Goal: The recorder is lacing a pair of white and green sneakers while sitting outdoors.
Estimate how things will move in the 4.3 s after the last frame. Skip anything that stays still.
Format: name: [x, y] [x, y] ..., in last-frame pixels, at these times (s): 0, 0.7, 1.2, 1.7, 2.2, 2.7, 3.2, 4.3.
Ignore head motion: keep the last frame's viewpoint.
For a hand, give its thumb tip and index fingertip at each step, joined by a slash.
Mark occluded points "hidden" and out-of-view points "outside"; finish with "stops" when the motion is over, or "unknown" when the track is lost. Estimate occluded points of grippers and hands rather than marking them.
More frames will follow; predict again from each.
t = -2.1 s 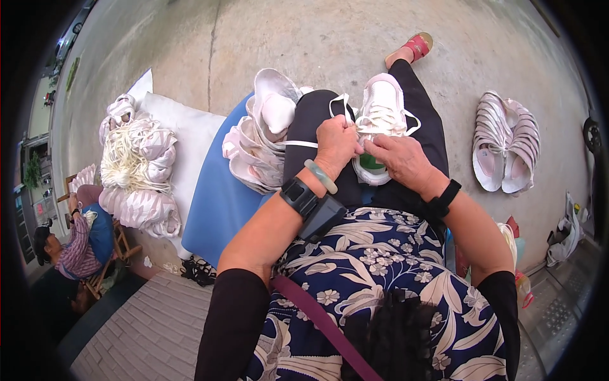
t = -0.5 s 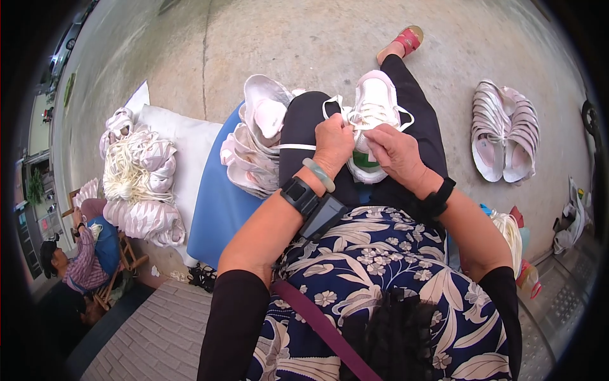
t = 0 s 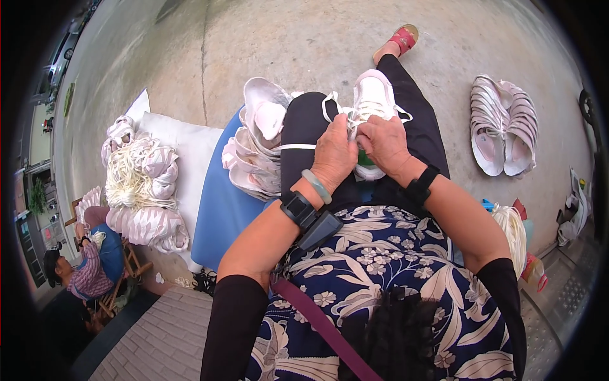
white sneaker with green inside: [373, 107] [375, 106] [373, 126] [374, 126] [377, 127] [376, 127] [377, 128] [378, 116]
white shoelace: [364, 113] [366, 111] [370, 124] [370, 124] [370, 124] [370, 123] [371, 124] [377, 116]
left hand: [350, 138]/[346, 126] [350, 136]/[348, 131] [339, 126]/[338, 119] [340, 128]/[341, 125] [337, 135]/[334, 131] [344, 113]/[343, 106] [346, 122]/[343, 122] [375, 139]/[373, 131]
right hand: [361, 137]/[364, 138] [360, 135]/[363, 135] [422, 173]/[426, 174] [418, 168]/[421, 169] [418, 168]/[421, 168] [417, 168]/[420, 168] [416, 163]/[419, 163] [386, 146]/[393, 131]

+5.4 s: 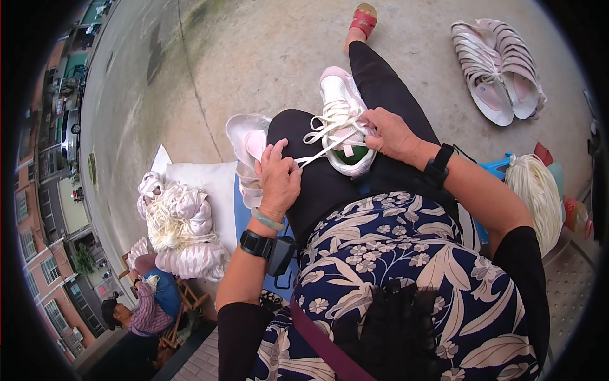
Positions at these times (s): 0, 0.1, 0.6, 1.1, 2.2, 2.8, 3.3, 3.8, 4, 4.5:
pink and white shoe upper: [247, 138] [247, 138] [247, 138] [254, 135] [211, 169] [251, 131] [263, 133] [332, 120] [336, 114] [340, 118]
left hand: [299, 169]/[297, 170] [303, 170]/[299, 169] [269, 160]/[268, 160] [250, 152]/[243, 152] [184, 188]/[188, 188] [231, 138]/[230, 134] [291, 166]/[283, 150] [361, 179]/[351, 160] [361, 170]/[356, 155] [361, 176]/[362, 166]
right hand: [371, 137]/[365, 120] [369, 136]/[366, 116] [364, 110]/[363, 111] [366, 113]/[367, 109] [371, 126]/[374, 121] [364, 126]/[373, 121] [365, 124]/[375, 124] [372, 121]/[373, 128] [372, 108]/[371, 117] [316, 85]/[334, 75]

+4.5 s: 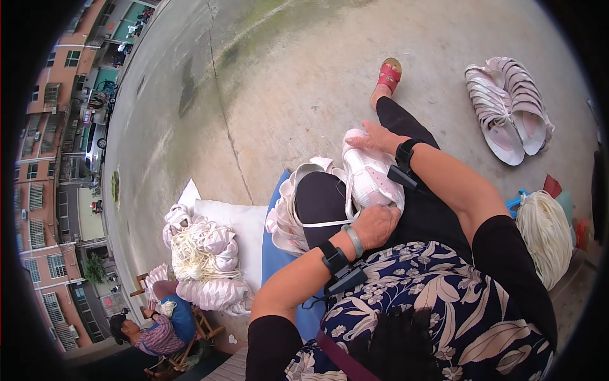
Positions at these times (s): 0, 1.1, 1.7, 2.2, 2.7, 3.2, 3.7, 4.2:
flat white shoelace: hidden hidden hidden hidden hidden [534, 216] [498, 213] [394, 206]
left hand: [386, 225]/[388, 217] [381, 218]/[373, 214] [374, 205]/[368, 205] [351, 196]/[350, 191] [353, 193]/[352, 190] [354, 195]/[350, 189] [375, 183]/[371, 172] [372, 224]/[379, 222]
right hand: [348, 142]/[363, 130] [393, 203]/[398, 183] [399, 196]/[405, 183] [460, 184]/[460, 182] [537, 219]/[538, 219] [531, 218]/[532, 221] [451, 187]/[454, 183] [412, 194]/[414, 191]

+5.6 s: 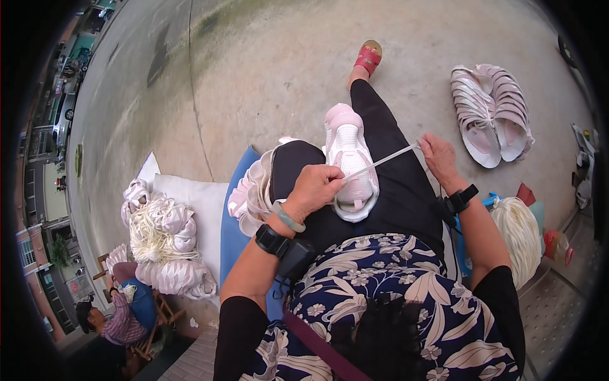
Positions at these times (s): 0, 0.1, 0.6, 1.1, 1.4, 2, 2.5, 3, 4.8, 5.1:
flat white shoelace: [379, 162] [381, 160] [352, 158] [353, 153] [351, 152] [349, 153] [350, 152] [348, 153] [317, 154] [341, 152]
left hand: [343, 181]/[341, 181] [347, 178]/[345, 177] [349, 163]/[344, 158] [347, 157]/[342, 153] [346, 155]/[341, 151] [346, 154]/[340, 153] [343, 157]/[337, 152] [341, 158]/[337, 155] [220, 173]/[221, 181] [308, 165]/[303, 144]
right hand: [422, 142]/[424, 143] [418, 143]/[419, 138] [364, 163]/[361, 160] [366, 154]/[365, 156] [363, 153]/[365, 156] [358, 152]/[361, 155] [359, 149]/[363, 148] [355, 152]/[359, 151] [379, 156]/[373, 149] [380, 153]/[379, 146]

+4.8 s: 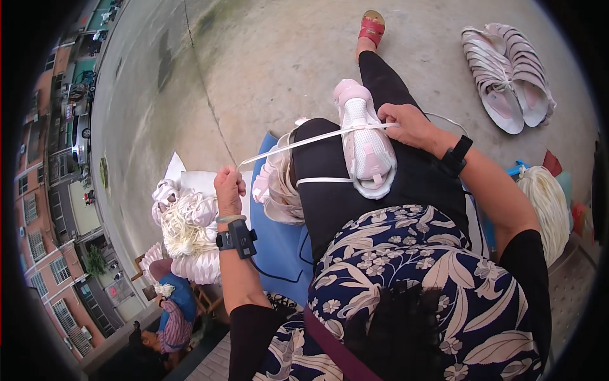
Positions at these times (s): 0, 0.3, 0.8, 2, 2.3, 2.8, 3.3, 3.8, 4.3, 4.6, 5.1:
flat white shoelace: [328, 134] [352, 129] [355, 127] [351, 144] [360, 126] stops
left hand: [236, 165]/[238, 172] [320, 147]/[313, 126] [244, 136]/[243, 136] [117, 189]/[122, 191] [277, 181]/[277, 186] [347, 130]/[345, 137] [342, 133]/[342, 141] [340, 127]/[341, 134] [341, 128]/[340, 136] [341, 131]/[339, 134] [344, 128]/[342, 130]
right hand: [392, 129]/[386, 123] [393, 127]/[391, 119] [465, 124]/[463, 119] unknown

